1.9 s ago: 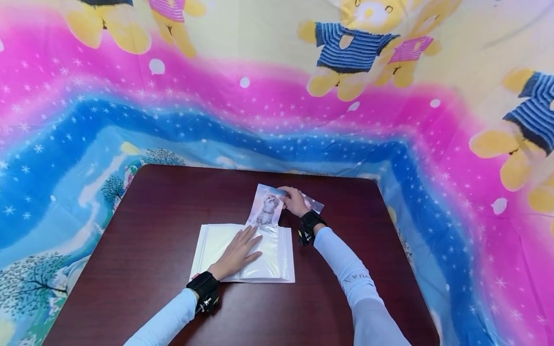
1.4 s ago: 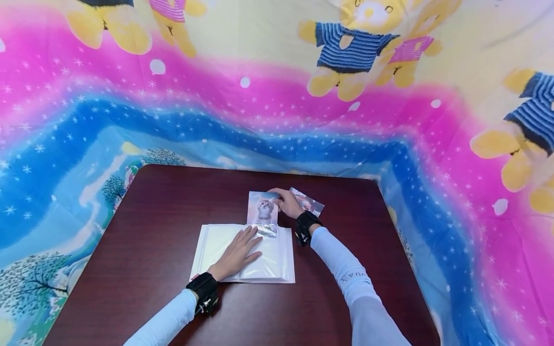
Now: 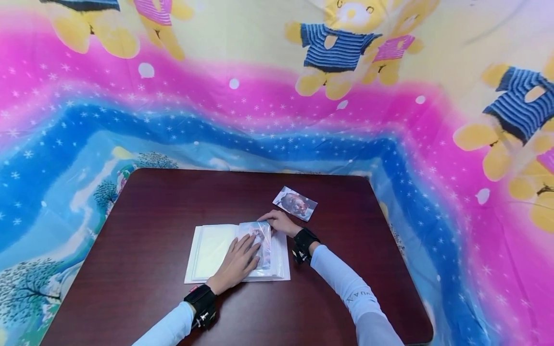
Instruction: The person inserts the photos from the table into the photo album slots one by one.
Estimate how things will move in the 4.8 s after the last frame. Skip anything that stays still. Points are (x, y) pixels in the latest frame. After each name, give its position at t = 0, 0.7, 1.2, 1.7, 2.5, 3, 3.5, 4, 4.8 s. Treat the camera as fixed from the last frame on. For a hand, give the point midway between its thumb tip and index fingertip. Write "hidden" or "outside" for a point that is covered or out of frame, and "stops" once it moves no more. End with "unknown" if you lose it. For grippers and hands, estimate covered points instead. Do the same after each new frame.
brown hamster photo: (295, 204) (295, 204) (295, 204) (295, 204) (295, 204) (295, 204) (295, 203) (295, 199) (273, 239)
left hand: (259, 252) (253, 235) (211, 233) (205, 242) (243, 253) (262, 265) (264, 269) (263, 267) (252, 239)
right hand: (264, 221) (259, 217) (228, 256) (230, 263) (272, 237) (310, 219) (309, 218) (311, 207) (287, 218)

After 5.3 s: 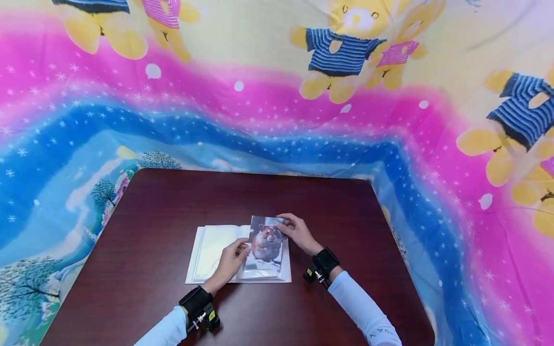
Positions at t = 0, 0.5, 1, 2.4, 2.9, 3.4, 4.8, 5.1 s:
brown hamster photo: (266, 242) (261, 232) (267, 197) (262, 207) (259, 212) (256, 217) (256, 247) (256, 248)
left hand: (250, 245) (244, 236) (256, 244) (257, 243) (256, 245) (266, 268) stops
right hand: (278, 223) (272, 232) (276, 197) (273, 209) (269, 202) (266, 199) (264, 226) (265, 227)

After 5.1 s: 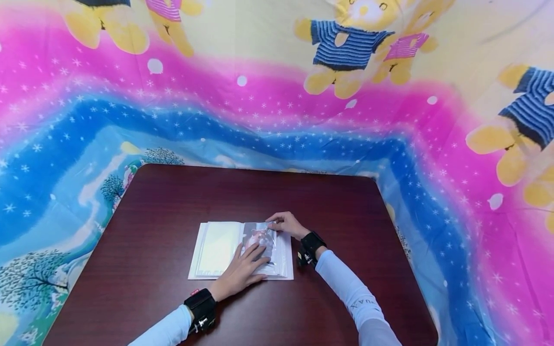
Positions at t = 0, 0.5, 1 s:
left hand: (268, 269) (232, 248) (203, 241)
right hand: (268, 225) (269, 232) (273, 240)

